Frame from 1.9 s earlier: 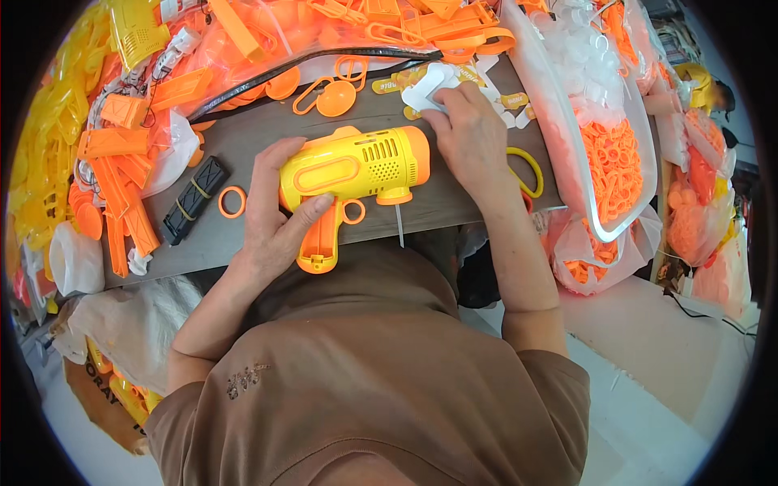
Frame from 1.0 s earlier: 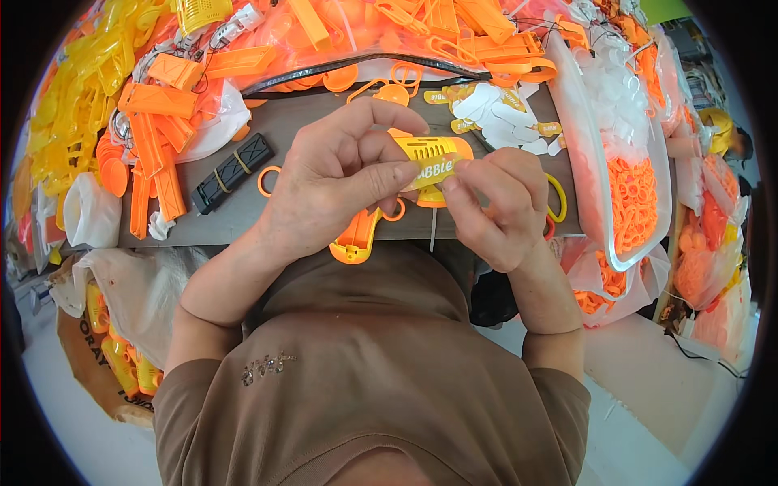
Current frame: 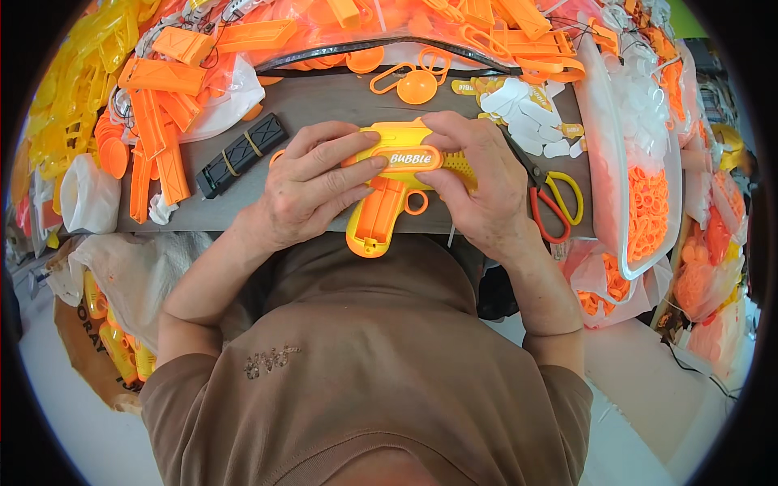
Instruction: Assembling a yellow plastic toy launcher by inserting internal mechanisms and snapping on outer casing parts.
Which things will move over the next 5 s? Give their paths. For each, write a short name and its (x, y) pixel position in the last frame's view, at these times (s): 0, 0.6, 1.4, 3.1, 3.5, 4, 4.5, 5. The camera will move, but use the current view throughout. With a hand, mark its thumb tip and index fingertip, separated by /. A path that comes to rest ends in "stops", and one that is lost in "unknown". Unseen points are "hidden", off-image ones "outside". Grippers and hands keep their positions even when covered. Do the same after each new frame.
yellow and orange toy bubble gun: (407, 160) (405, 159) (398, 161) (386, 169) (388, 170) (390, 174) (384, 175) (383, 176)
yellow BUBBLE sticker: (408, 158) (408, 159) (399, 159) (392, 181) stops
left hand: (363, 193)/(383, 161) (363, 187)/(390, 163) (363, 197)/(383, 167) (354, 200)/(374, 176) (354, 200)/(377, 178) (355, 199)/(375, 177) (355, 205)/(376, 185) (359, 198)/(376, 183)
right hand: (431, 170)/(428, 122) (433, 181)/(438, 138) (426, 192)/(426, 148) (411, 182)/(417, 138) (412, 183)/(415, 141) (410, 185)/(406, 142) (403, 190)/(400, 143) (395, 197)/(401, 140)

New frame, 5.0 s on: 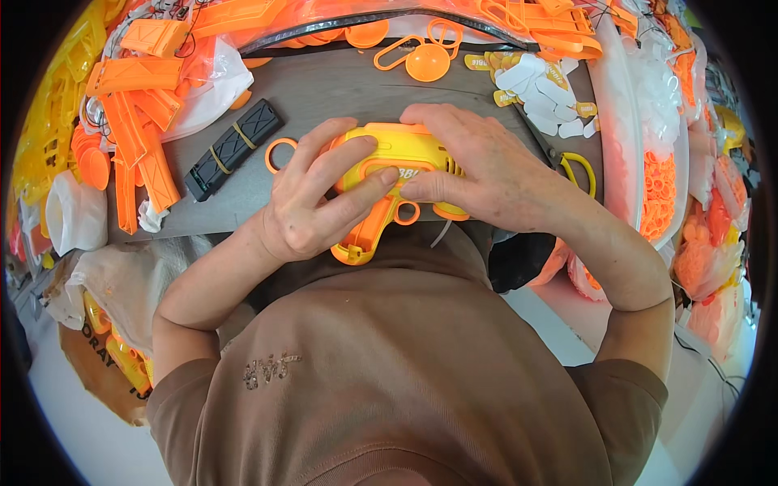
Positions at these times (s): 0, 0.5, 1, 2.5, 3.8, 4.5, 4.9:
yellow and orange toy bubble gun: (395, 164) (394, 161) (405, 162) (408, 160) (423, 156) (428, 149) (398, 152)
yellow BUBBLE sticker: (407, 174) (398, 174) (395, 172) (405, 166) (390, 148) hidden hidden
orange oval trim ring: (397, 52) (397, 52) (397, 52) (397, 52) (397, 52) (397, 52) (398, 84)
left hand: (368, 187)/(388, 173) (367, 192)/(392, 172) (356, 188)/(380, 171) (365, 185)/(387, 164) (360, 166)/(341, 109) (244, 126)/(255, 92) (365, 189)/(368, 130)
right hand: (410, 188)/(411, 121) (416, 181)/(405, 124) (441, 203)/(450, 135) (451, 189)/(444, 139) (505, 195)/(506, 116) (318, 204)/(300, 169) (405, 67)/(403, 59)

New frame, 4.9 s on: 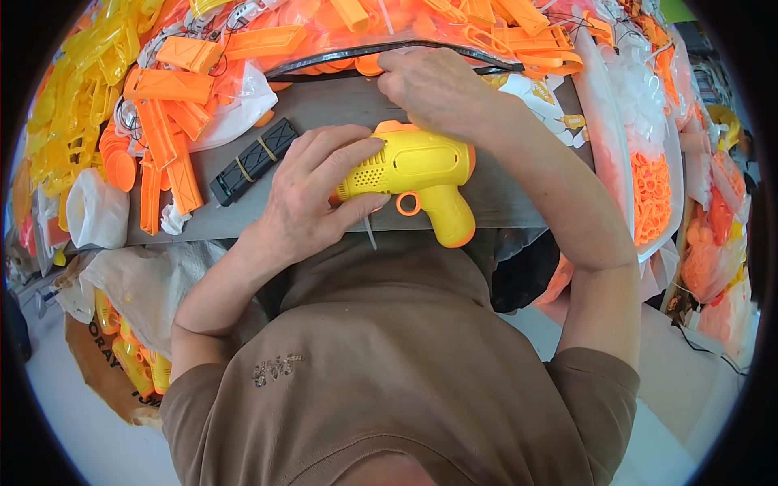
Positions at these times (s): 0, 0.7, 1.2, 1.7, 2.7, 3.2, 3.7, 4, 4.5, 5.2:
yellow and orange toy bubble gun: (401, 164) (396, 157) (402, 165) (403, 163) (399, 162) (428, 156) (428, 156) (428, 156) (428, 156) (400, 157)
orange oval trim ring: (400, 106) (400, 178) (426, 154) (418, 160) stops
yellow BUBBLE sticker: hidden hidden hidden hidden (497, 114) (479, 162) (470, 135) (444, 205) (441, 230) (470, 155)
left hand: (373, 198)/(375, 144) (389, 189)/(366, 190) (380, 175)/(364, 137) (374, 200)/(398, 161) (365, 198)/(377, 144) (430, 144)/(446, 106) (437, 160)/(435, 99) (437, 230)/(444, 199) (420, 215)/(423, 229) (366, 199)/(388, 165)
right hand: (407, 93)/(405, 86) (411, 185)/(406, 167) (432, 174)/(434, 137) (430, 180)/(424, 150) (511, 100)/(515, 88) (488, 175)/(495, 187) (490, 168)/(489, 143) (456, 212)/(456, 199) (446, 249)/(464, 236) (485, 166)/(491, 135)

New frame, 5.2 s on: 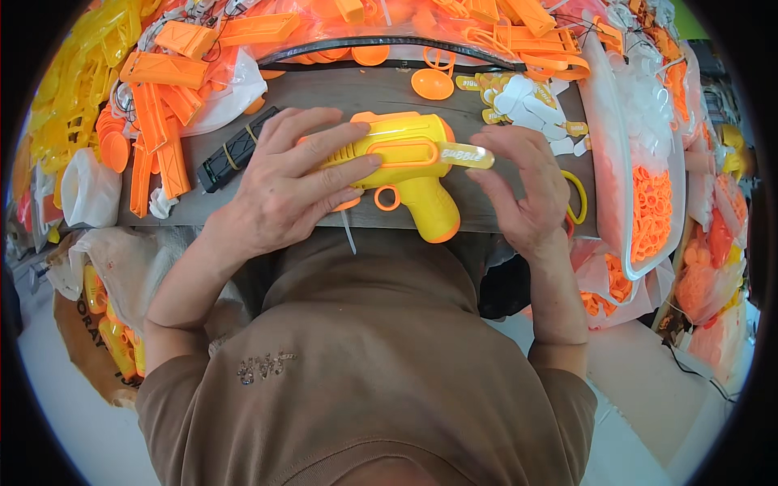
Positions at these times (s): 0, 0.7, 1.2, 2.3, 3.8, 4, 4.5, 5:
yellow and orange toy bubble gun: (387, 152) (385, 147) (387, 146) (416, 165) (132, 304) (155, 289) (225, 340) hidden
orange oval trim ring: (402, 152) (404, 156) (402, 155) (439, 179) (122, 285) (143, 268) hidden hidden
yellow BUBBLE sticker: (462, 154) (406, 154) (404, 155) (436, 179) (124, 281) (145, 265) hidden hidden
brown and white paper sack: (107, 316) (107, 316) (107, 316) (107, 316) (149, 349) (152, 348) (79, 334) (79, 334)
left hand: (349, 193)/(373, 160) (349, 201)/(384, 161) (348, 204)/(383, 162) (391, 211)/(389, 111) (131, 298)/(123, 269) (157, 293)/(145, 269) (237, 356)/(215, 315) (172, 335)/(152, 332)
right hand: (478, 167)/(485, 134) (420, 170)/(420, 131) (430, 151)/(420, 121) (456, 182)/(464, 106) (180, 216)/(177, 215) (171, 206)/(164, 215) (202, 263)/(167, 270) (337, 251)/(323, 236)

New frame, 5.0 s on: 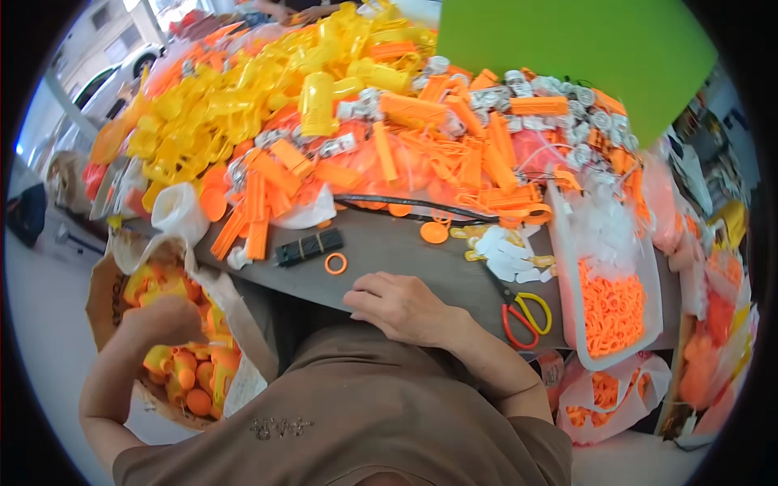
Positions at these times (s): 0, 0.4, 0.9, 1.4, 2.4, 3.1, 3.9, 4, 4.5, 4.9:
yellow launcher casing half: hidden hidden hidden hidden hidden (382, 14) (327, 118) (328, 118) (415, 255) (424, 264)
left hand: (202, 344)/(185, 334) (306, 182)/(309, 164) (385, 122)/(383, 115) (295, 118)/(293, 104) (278, 69)/(273, 61) (374, 23)/(365, 15) (329, 108)/(330, 99) (330, 107)/(333, 99) (387, 250)/(405, 230) (391, 292)/(411, 248)
right hand: (358, 317)/(352, 303) (358, 271)/(359, 261) (361, 263)/(363, 255) (370, 266)/(371, 259) (376, 264)/(378, 258) (375, 260)/(375, 256) (374, 255)/(375, 245) (377, 254)/(376, 241) (419, 289)/(408, 265) (422, 301)/(409, 284)

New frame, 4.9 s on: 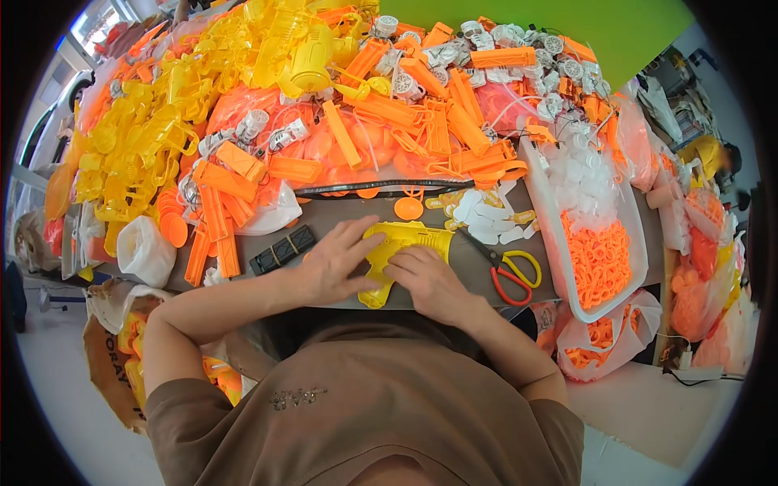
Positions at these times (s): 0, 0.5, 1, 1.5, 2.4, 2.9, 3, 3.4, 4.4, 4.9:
yellow launcher casing half: (401, 248) (391, 238) stops
white motor mechanism with wired orange battery holder: (407, 85) (401, 81) (410, 88) (413, 106) (325, 80) (392, 31) (390, 31) (377, 38) (407, 38) (412, 48)
left hand: (373, 281)/(384, 234) (368, 281)/(369, 233) (345, 219)/(343, 175) (420, 100)/(409, 84) (351, 78)/(360, 71) (417, 57)/(390, 48) (417, 56)/(390, 46) (401, 61)/(398, 44) (415, 75)/(412, 46) (415, 90)/(416, 47)
right hand: (406, 283)/(389, 269) (390, 62)/(414, 44) (470, 15)/(466, 14) (491, 18)/(477, 15) (459, 128)/(424, 130) (406, 125)/(412, 104) (405, 127)/(410, 114) (462, 95)/(452, 100) (428, 115)/(401, 117) (456, 54)/(446, 63)

